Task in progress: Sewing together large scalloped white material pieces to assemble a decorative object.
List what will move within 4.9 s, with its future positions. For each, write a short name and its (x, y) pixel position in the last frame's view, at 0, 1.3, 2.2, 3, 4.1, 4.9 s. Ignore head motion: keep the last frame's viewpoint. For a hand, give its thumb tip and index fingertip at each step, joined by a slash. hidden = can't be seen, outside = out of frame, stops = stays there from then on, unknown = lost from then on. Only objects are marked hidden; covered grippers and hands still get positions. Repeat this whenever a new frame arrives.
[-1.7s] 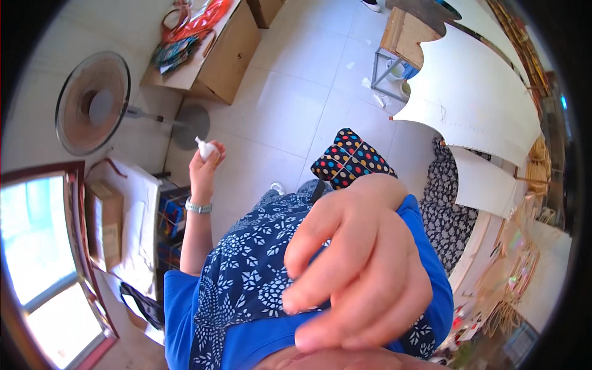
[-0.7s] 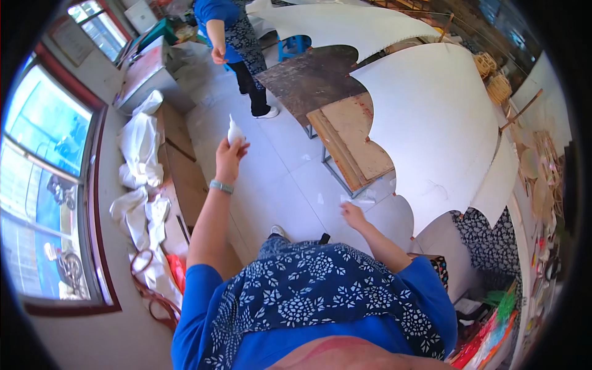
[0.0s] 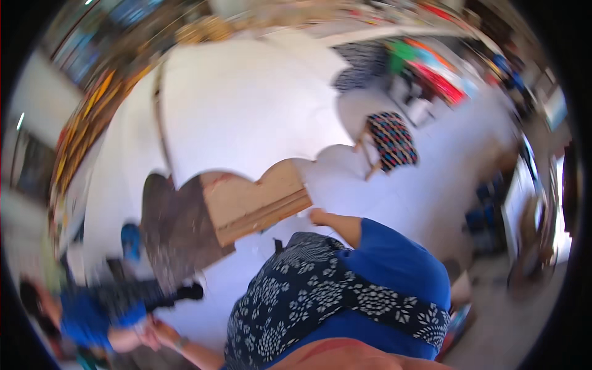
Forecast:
stool with polka-dot cushion: (391, 141) (391, 141) (391, 141) (391, 141) (378, 101) hidden
left hand: (150, 322)/(149, 315) (321, 253)/(321, 254) (372, 161)/(369, 166) (341, 184)/(339, 195) (396, 148)/(403, 153) (386, 147)/(395, 152)
right hand: (310, 222)/(312, 222) (377, 260)/(378, 255) (404, 178)/(401, 170) (381, 143)/(386, 144) (371, 105)/(372, 98) (328, 110)/(326, 111)

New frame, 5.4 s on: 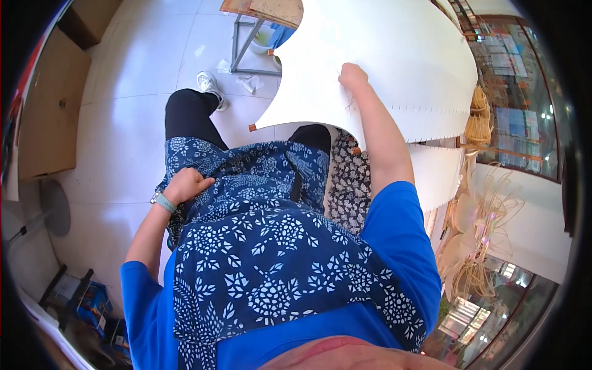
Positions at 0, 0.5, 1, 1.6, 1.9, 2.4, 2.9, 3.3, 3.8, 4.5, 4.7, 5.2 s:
sewing needle with thread: (351, 80) (368, 84) (350, 97) (336, 98) (337, 98) (338, 97) (338, 96) (325, 136) (312, 122) (331, 97) (329, 97) hidden
left hand: (212, 180)/(198, 191) (276, 124)/(273, 122) (315, 120)/(313, 122) (324, 109)/(326, 109) (325, 109)/(326, 109) (319, 111)/(319, 113) (320, 111)/(320, 114) (313, 113)/(314, 117) (301, 124)/(302, 127) (324, 103)/(321, 101) (322, 98)/(318, 96) (313, 86)/(312, 87)
right hand: (345, 76)/(345, 74) (365, 91)/(364, 90) (359, 98)/(357, 99) (346, 101)/(344, 99) (347, 100)/(344, 98) (336, 104)/(336, 105) (341, 101)/(343, 96) (327, 153)/(326, 152) (317, 134)/(312, 128) (320, 145)/(320, 137) (322, 138)/(320, 131) (328, 135)/(321, 130)

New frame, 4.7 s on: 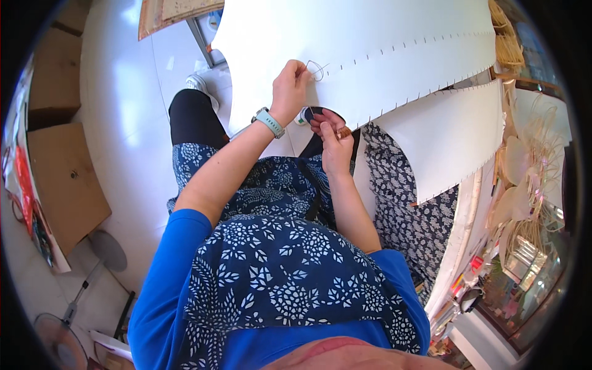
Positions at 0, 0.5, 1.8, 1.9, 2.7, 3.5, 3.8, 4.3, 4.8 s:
sewing needle with thread: (314, 71) hidden hidden hidden (312, 81) (306, 74) (298, 71) (306, 73) (310, 69)
left hand: (308, 73)/(303, 71) (292, 61)/(291, 63) (296, 66)/(295, 65) (297, 66)/(296, 66) (307, 82)/(304, 79) (301, 85)/(299, 80) (283, 101)/(303, 76) (285, 95)/(309, 72) (286, 94)/(310, 70)

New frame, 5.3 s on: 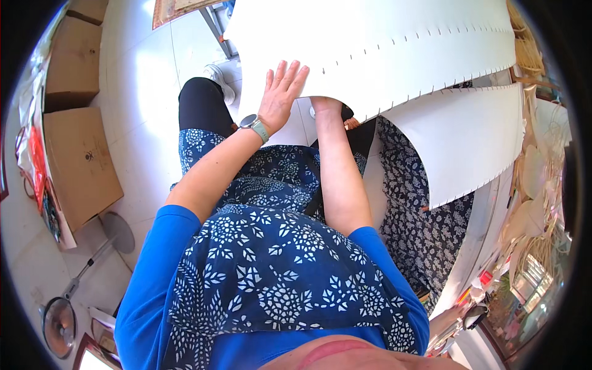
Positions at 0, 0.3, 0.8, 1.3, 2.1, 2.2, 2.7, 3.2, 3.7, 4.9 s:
left hand: (284, 91)/(307, 67) (283, 93)/(309, 68) (284, 94)/(304, 74) (288, 94)/(305, 73) (291, 93)/(308, 74) (289, 92)/(305, 73) (292, 94)/(308, 73) (297, 91)/(314, 69) (296, 92)/(315, 70) (314, 73)/(311, 70)
right hand: (350, 67)/(334, 52) (324, 78)/(329, 69) (315, 85)/(316, 79) (319, 83)/(323, 75) (321, 80)/(326, 72) (326, 78)/(328, 72) (329, 135)/(330, 123) (349, 84)/(336, 70) (347, 89)/(332, 78) (341, 87)/(330, 76)

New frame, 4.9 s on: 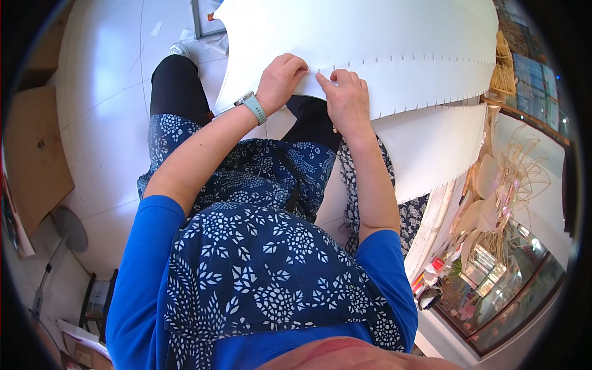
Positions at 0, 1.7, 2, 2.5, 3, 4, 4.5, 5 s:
sewing needle with thread: (309, 71) hidden (283, 116) (311, 109) (309, 112) (296, 114) (318, 105) (315, 110)
left hand: (304, 71)/(302, 68) (286, 76)/(285, 68) (281, 107)/(283, 102) (302, 97)/(307, 94) (299, 115)/(306, 114) (277, 127)/(281, 125) (288, 107)/(289, 99) (300, 100)/(299, 96)
right hand: (330, 90)/(321, 78) (298, 84)/(300, 78) (295, 98)/(294, 96) (311, 120)/(311, 121) (305, 125)/(302, 120) (296, 122)/(292, 121) (319, 113)/(316, 113) (315, 127)/(311, 124)

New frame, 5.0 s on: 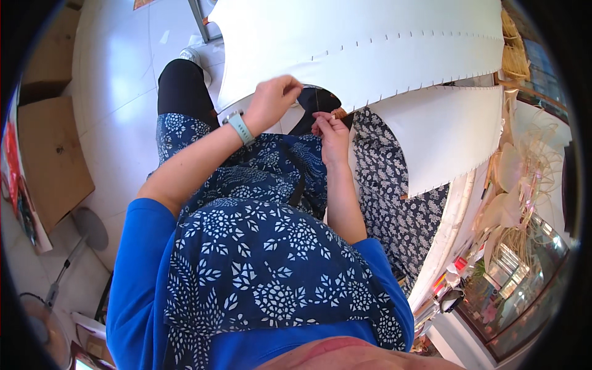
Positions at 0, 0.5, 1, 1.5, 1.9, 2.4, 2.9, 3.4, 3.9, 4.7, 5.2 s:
sewing needle with thread: (316, 100) (309, 104) (308, 95) (313, 110) (313, 54) (305, 49) stops
left hand: (299, 91)/(298, 87) (311, 109)/(312, 111) (308, 101)/(310, 108) (305, 102)/(298, 101) (309, 53)/(296, 51) (297, 48)/(286, 50) (298, 53)/(286, 53) (297, 50)/(286, 52) (298, 54)/(282, 52) (291, 49)/(287, 45) (295, 43)/(295, 40)
right hand: (320, 118)/(316, 116) (310, 128)/(313, 126) (315, 130)/(316, 134) (340, 162)/(339, 168) (327, 145)/(321, 152) (325, 144)/(320, 148) stops

